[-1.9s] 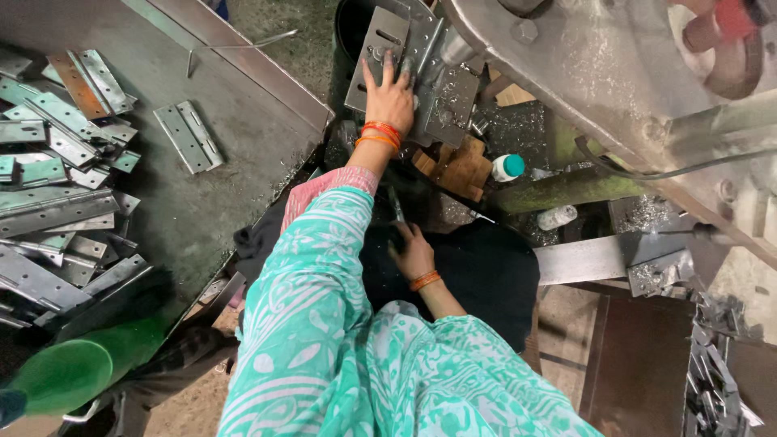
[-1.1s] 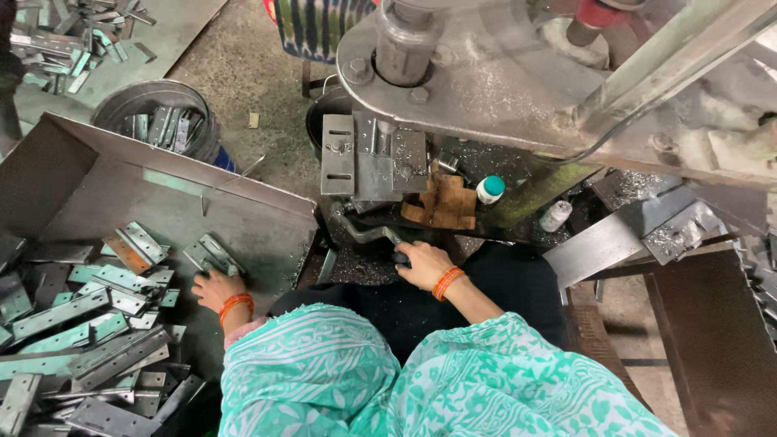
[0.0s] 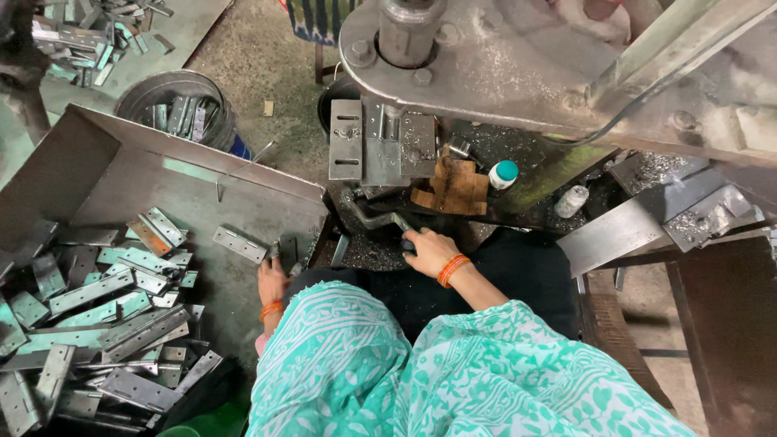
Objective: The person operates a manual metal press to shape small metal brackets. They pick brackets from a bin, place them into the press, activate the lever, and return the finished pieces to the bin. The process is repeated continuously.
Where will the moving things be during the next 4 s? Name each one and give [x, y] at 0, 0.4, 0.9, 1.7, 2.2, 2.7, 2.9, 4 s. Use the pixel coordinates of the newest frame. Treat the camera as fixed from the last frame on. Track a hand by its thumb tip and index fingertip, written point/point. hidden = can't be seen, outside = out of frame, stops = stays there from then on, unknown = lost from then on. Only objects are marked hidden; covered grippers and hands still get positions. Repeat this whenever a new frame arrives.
steel hinge bracket with holes: [288, 252] [276, 252] [263, 212] [396, 168] [394, 157] [395, 152] [396, 146] [394, 134]
bent metal lever with black grip: [393, 218] [390, 223] [392, 221] [397, 224] [396, 226] [397, 229] [400, 239] [395, 221]
left hand: [294, 269]/[277, 247] [278, 261]/[266, 250] [257, 224]/[240, 207] [386, 201]/[378, 179] [394, 181]/[388, 171] [387, 173]/[385, 168] [390, 169]/[385, 166] [397, 164]/[390, 161]
right hand: [407, 257]/[407, 240] [408, 260]/[408, 240] [405, 256]/[406, 236] [409, 259]/[409, 236] [408, 259]/[410, 234] [416, 272]/[415, 245] [410, 281]/[409, 257] [419, 263]/[417, 235]

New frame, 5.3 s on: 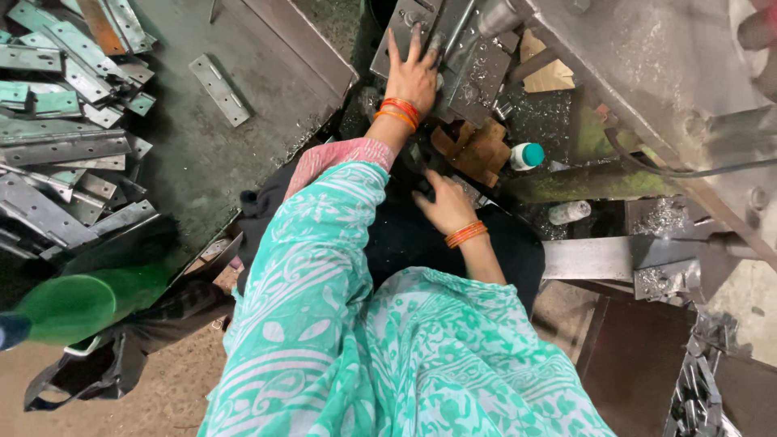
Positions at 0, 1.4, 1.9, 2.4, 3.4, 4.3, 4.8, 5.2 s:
steel hinge bracket with holes: [454, 36] [435, 85] [469, 101] [442, 90] [445, 62] [445, 42] [447, 37] [450, 25]
bent metal lever with black grip: [415, 160] [416, 173] [424, 177] [424, 177] [414, 166] [408, 178] [400, 188] [406, 160]
left hand: [438, 80]/[432, 66] [421, 120]/[414, 110] [449, 94]/[434, 90] [413, 119]/[413, 103] [425, 99]/[421, 91] [429, 84]/[424, 75] [427, 83]/[423, 77] [433, 78]/[425, 63]
right hand: [415, 198]/[425, 176] [410, 203]/[420, 180] [483, 135]/[493, 126] [430, 141]/[433, 121] [415, 205]/[426, 181] [401, 215]/[409, 189] [391, 222]/[401, 198] [411, 193]/[420, 170]

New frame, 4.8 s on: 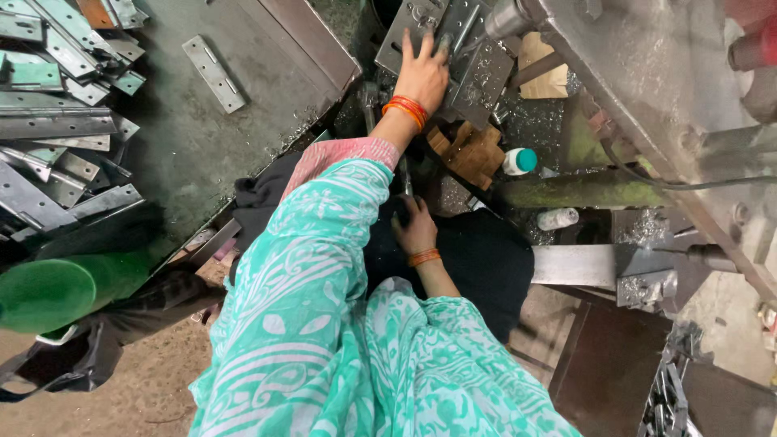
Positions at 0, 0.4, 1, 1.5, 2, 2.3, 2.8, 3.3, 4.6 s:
steel hinge bracket with holes: [214, 74] [214, 74] [214, 74] [211, 64] [235, 99] [237, 111] [446, 82] [459, 71] [468, 35]
bent metal lever with black grip: [407, 180] [417, 151] [412, 174] [413, 146] [416, 151] [417, 156] [430, 159] [429, 160] [423, 151]
left hand: [440, 76]/[436, 69] [447, 71]/[440, 55] [416, 44]/[413, 18] [238, 88]/[220, 78] [235, 130]/[233, 114] [252, 122]/[210, 92] [423, 122]/[425, 95] [428, 106]/[444, 97] [444, 77]/[439, 73]
right hand: [393, 214]/[405, 190] [416, 186]/[427, 163] [401, 210]/[407, 183] [422, 181]/[429, 163] [422, 184]/[427, 165] [421, 187]/[427, 169] [419, 185]/[427, 162] [421, 191]/[431, 170] [417, 193]/[427, 169]

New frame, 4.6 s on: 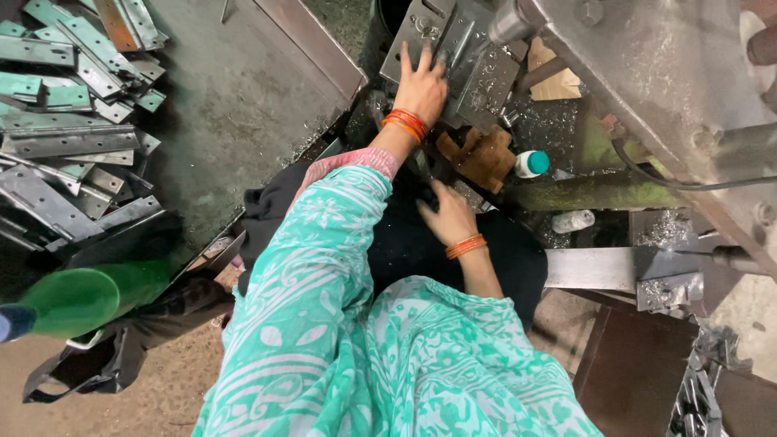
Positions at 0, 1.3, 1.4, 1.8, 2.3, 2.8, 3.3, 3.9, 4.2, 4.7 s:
steel hinge bracket with holes: [459, 51] [470, 35] [465, 39] [439, 93] [442, 121] [493, 110] [447, 105] [444, 89] [447, 90] [462, 87]
bent metal lever with black grip: [421, 166] [418, 183] [418, 175] [421, 167] [424, 176] stops
left hand: [440, 90]/[435, 86] [450, 69]/[446, 58] [442, 77]/[437, 70] [414, 131]/[408, 127] [414, 127]/[420, 110] [436, 94]/[436, 70] [417, 142]/[420, 110] [404, 129]/[416, 103] [400, 121]/[416, 99] [430, 113]/[430, 100]
right hand: [419, 206]/[428, 182] [407, 221]/[412, 196] [409, 217]/[416, 193] [412, 205]/[420, 186] [418, 190]/[439, 160] [500, 142]/[517, 133] [428, 174]/[439, 144] [422, 238]/[426, 209] [421, 232]/[428, 205] [425, 226]/[435, 198]

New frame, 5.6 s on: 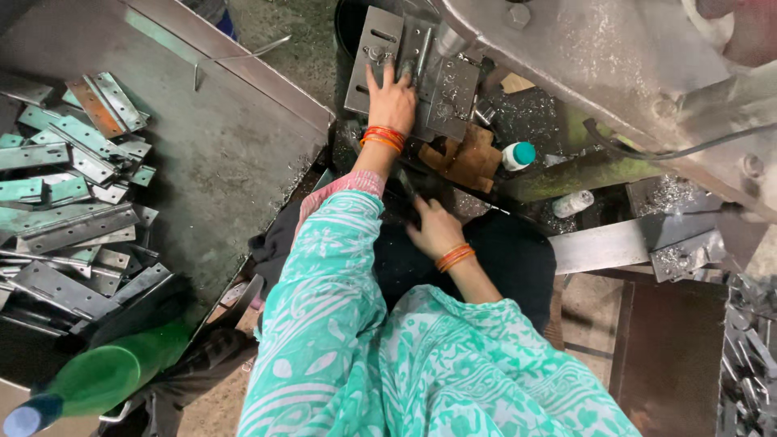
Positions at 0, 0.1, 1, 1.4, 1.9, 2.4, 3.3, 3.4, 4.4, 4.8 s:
steel hinge bracket with holes: [420, 63] [424, 55] [434, 37] hidden hidden hidden hidden hidden hidden hidden
bent metal lever with black grip: [404, 181] [404, 194] [413, 194] [405, 180] [349, 165] stops
V-shaped wire hook: [239, 57] [239, 57] [239, 57] [239, 57] [239, 57] [189, 103] [35, 257] [8, 300] [80, 267] [134, 216]
left hand: [413, 91]/[409, 90] [415, 91]/[410, 88] [425, 81]/[418, 68] [362, 103]/[349, 62] [128, 353]/[64, 355] outside [30, 367]/[29, 372] [29, 370]/[25, 375] [30, 376]/outside [26, 374]/outside
right hand: [409, 228]/[416, 200] [403, 236]/[408, 209] [404, 237]/[409, 212] [409, 211]/[417, 187] [280, 171]/[266, 137] [255, 102]/[238, 74] [77, 250]/[31, 246] [61, 277]/[7, 280] [159, 221]/[113, 224] [193, 175]/[167, 174]

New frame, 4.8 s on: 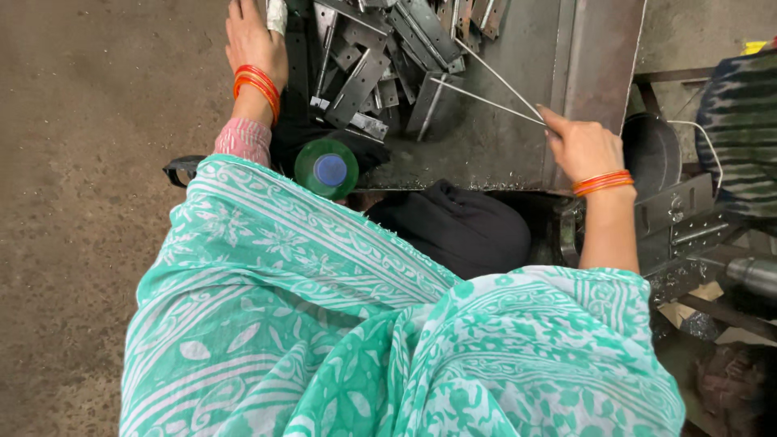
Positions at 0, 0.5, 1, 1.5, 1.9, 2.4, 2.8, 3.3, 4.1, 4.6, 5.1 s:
V-shaped wire hook: [492, 91] [570, 88] [537, 81] [554, 53] [599, 55] [578, 106] [532, 114] [603, 135] [544, 119] [582, 175] [598, 279]
dark steel hinge bracket: [430, 107] [487, 75] [489, 67] [521, 24] [536, 2] [508, 40] [500, 80] [554, 85] [501, 84] [548, 118] [594, 233]
left hand: [271, 32]/outside [274, 34]/[256, 3] [272, 26]/[257, 3] [280, 16]/[263, 4] [283, 14]/[268, 3] [276, 6]/outside [280, 7]/outside outside outside outside [543, 265]/[560, 224]
right hand: [557, 137]/[548, 109] [599, 144]/[609, 116] [567, 137]/[576, 111] [559, 120]/[571, 94] [579, 135]/[593, 107] [588, 169]/[605, 143] [539, 191]/[544, 169] [582, 214]/[603, 189] [542, 179]/[556, 154] [569, 248]/[589, 220] [555, 372]/[578, 342]

